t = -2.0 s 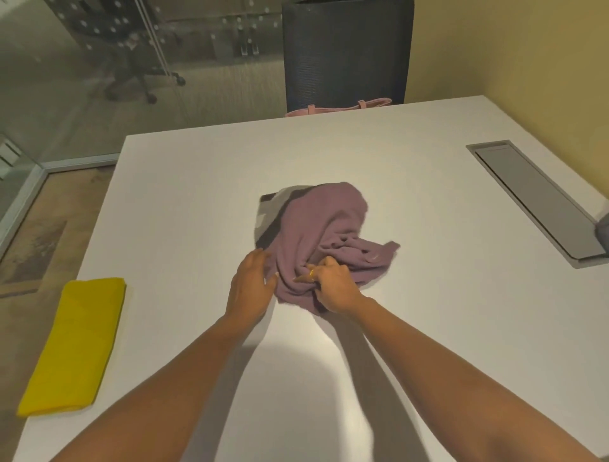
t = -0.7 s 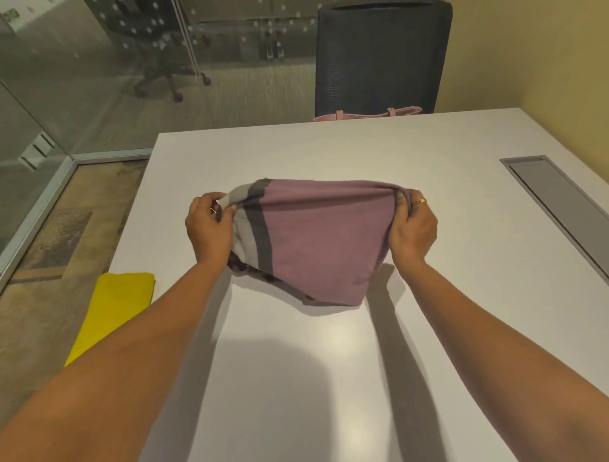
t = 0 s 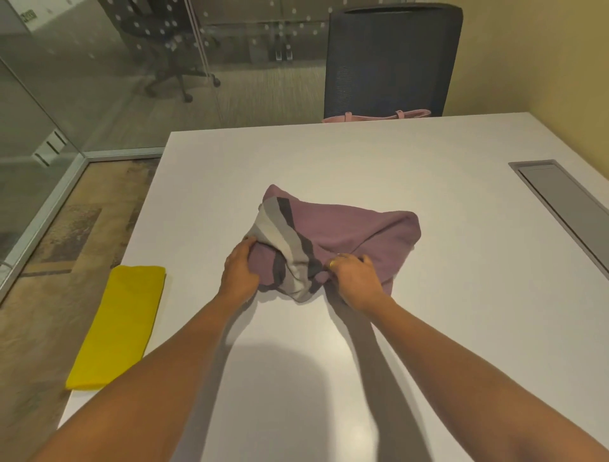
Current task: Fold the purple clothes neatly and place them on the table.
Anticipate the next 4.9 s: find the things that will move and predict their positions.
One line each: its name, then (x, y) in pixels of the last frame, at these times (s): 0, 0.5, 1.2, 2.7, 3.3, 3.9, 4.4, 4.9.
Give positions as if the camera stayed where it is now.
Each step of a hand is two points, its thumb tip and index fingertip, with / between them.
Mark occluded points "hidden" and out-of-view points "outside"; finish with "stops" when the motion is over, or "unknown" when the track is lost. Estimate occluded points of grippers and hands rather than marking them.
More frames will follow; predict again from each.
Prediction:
purple T-shirt with gray stripes: (330, 243) (312, 234) (309, 259) (318, 247) (297, 217) (336, 228) (324, 220) (323, 219)
left hand: (257, 272)/(254, 239) (238, 184)/(242, 195) (258, 289)/(245, 248) (266, 262)/(242, 219) (168, 167)/(177, 167) (263, 194)/(261, 186) (279, 235)/(273, 237) (284, 246)/(273, 234)
right hand: (332, 266)/(324, 268) (391, 158)/(386, 159) (335, 290)/(335, 250) (308, 205)/(296, 212) (358, 190)/(365, 178) (389, 163)/(388, 168) (350, 178)/(352, 180) (368, 241)/(363, 240)

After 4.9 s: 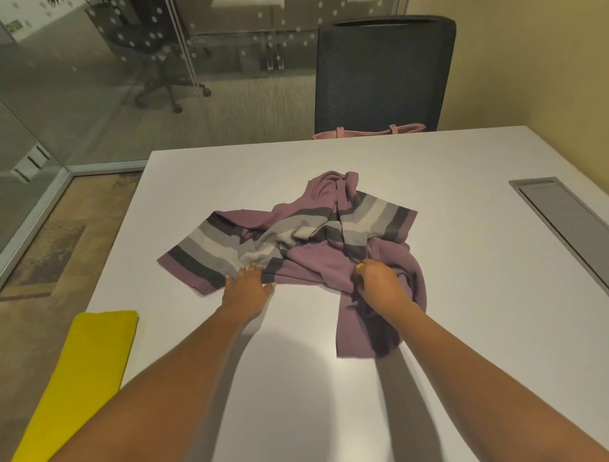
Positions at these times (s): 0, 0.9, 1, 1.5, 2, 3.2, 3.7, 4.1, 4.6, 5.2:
purple T-shirt with gray stripes: (314, 250) (302, 273) (303, 286) (294, 316) (292, 316) (316, 353) (313, 343) (319, 332) (308, 301) (307, 303)
left hand: (271, 280)/(260, 265) (303, 331)/(298, 291) (282, 332)/(294, 320) (231, 455)/(228, 447) (283, 289)/(279, 326) (280, 389)/(272, 400) (255, 303)/(240, 280) (248, 277)/(229, 264) (214, 240)/(182, 237) (290, 275)/(270, 250)
right hand: (363, 275)/(357, 273) (306, 317)/(299, 319) (310, 310)/(309, 314) (369, 345)/(371, 345) (293, 342)/(307, 335) (432, 372)/(435, 375) (344, 290)/(347, 276) (355, 263)/(372, 254) (366, 236)/(376, 219) (392, 244)/(394, 244)

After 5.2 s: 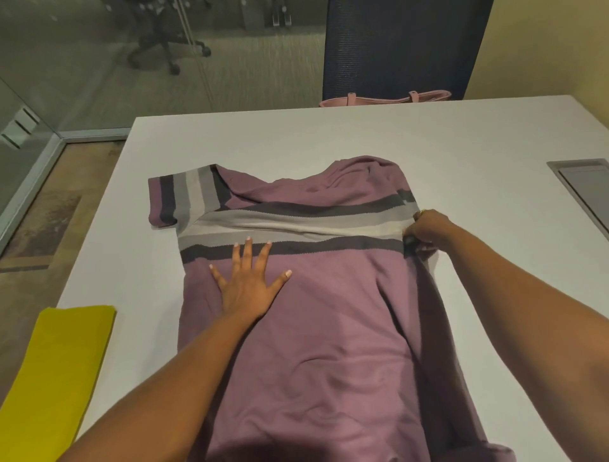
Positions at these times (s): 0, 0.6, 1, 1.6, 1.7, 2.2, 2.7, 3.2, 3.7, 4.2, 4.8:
purple T-shirt with gray stripes: (306, 300) (309, 289) (306, 293) (294, 261) (293, 256) (292, 252) (290, 269) (292, 285) (291, 288) (298, 302) (300, 294)
left hand: (288, 269)/(266, 238) (299, 274)/(279, 247) (244, 302)/(234, 279) (230, 240)/(223, 220) (230, 235)/(223, 215) (242, 300)/(228, 273) (186, 371)/(179, 344) (178, 388)/(164, 360) (159, 370)/(155, 355) (162, 394)/(142, 376) (216, 403)/(226, 348)
right hand: (407, 236)/(409, 235) (347, 250)/(351, 240) (353, 305)/(356, 265) (326, 247)/(336, 217) (324, 240)/(334, 212) (350, 288)/(363, 264) (385, 367)/(396, 349) (432, 393)/(440, 389) (446, 391)/(455, 382) (491, 402)/(480, 379) (515, 412)/(499, 384)

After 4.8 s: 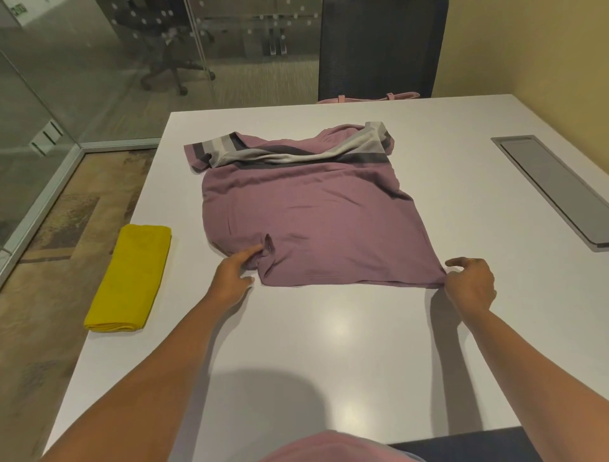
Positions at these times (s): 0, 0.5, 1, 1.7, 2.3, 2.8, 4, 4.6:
purple T-shirt with gray stripes: (309, 205) (307, 205) (314, 210) (317, 232) (321, 235) (324, 240) (319, 254) (316, 232)
left hand: (252, 281)/(258, 245) (260, 256)/(245, 245) (175, 271)/(176, 264) (172, 351)/(174, 350) (206, 332)/(198, 343) (218, 318)/(212, 323) (238, 281)/(229, 293) (248, 185)/(244, 198)
right hand: (458, 277)/(449, 265) (413, 273)/(411, 267) (477, 275)/(473, 267) (480, 302)/(483, 297) (432, 299)/(441, 299) (416, 287)/(425, 282) (394, 261)/(405, 275) (349, 176)/(355, 187)

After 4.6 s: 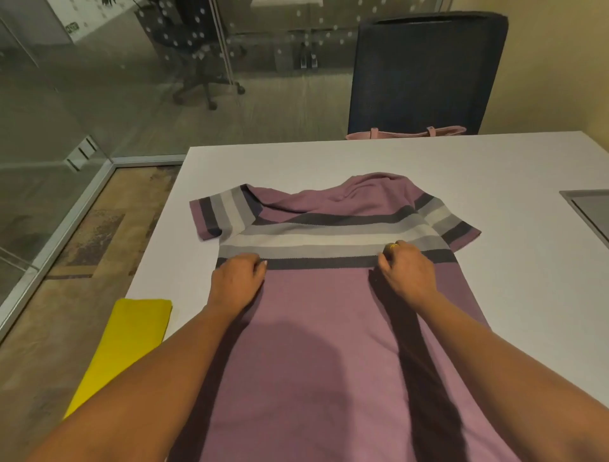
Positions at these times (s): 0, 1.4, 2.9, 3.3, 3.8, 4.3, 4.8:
purple T-shirt with gray stripes: (338, 319) (329, 255) (329, 261) (330, 263) (326, 264) stops
left hand: (260, 256)/(255, 270) (234, 193)/(233, 191) (322, 214)/(309, 200) stops
right hand: (382, 248)/(389, 260) (425, 185)/(423, 185) (421, 190)/(439, 189) (449, 188)/(447, 192) (448, 200)/(458, 188) (436, 194)/(452, 186) (430, 185)/(441, 179)

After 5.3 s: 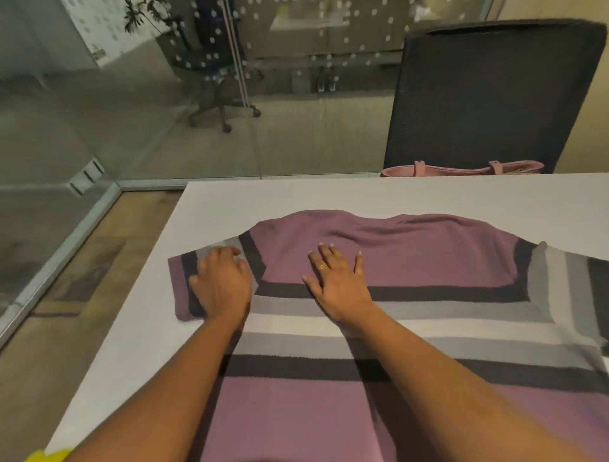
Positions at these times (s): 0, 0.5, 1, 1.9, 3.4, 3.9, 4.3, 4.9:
purple T-shirt with gray stripes: (381, 362) (370, 357) (367, 351) (376, 369) (423, 379) (449, 447) outside outside
left hand: (234, 254)/(230, 251) (221, 266)/(201, 246) (216, 258)/(204, 241) (271, 231)/(261, 225) (353, 328)/(345, 300) (300, 424)/(284, 379) outside outside
right hand: (305, 272)/(311, 247) (303, 268)/(310, 249) (299, 236)/(308, 213) (262, 205)/(257, 232) (378, 242)/(391, 232) (386, 373)/(386, 369) outside outside

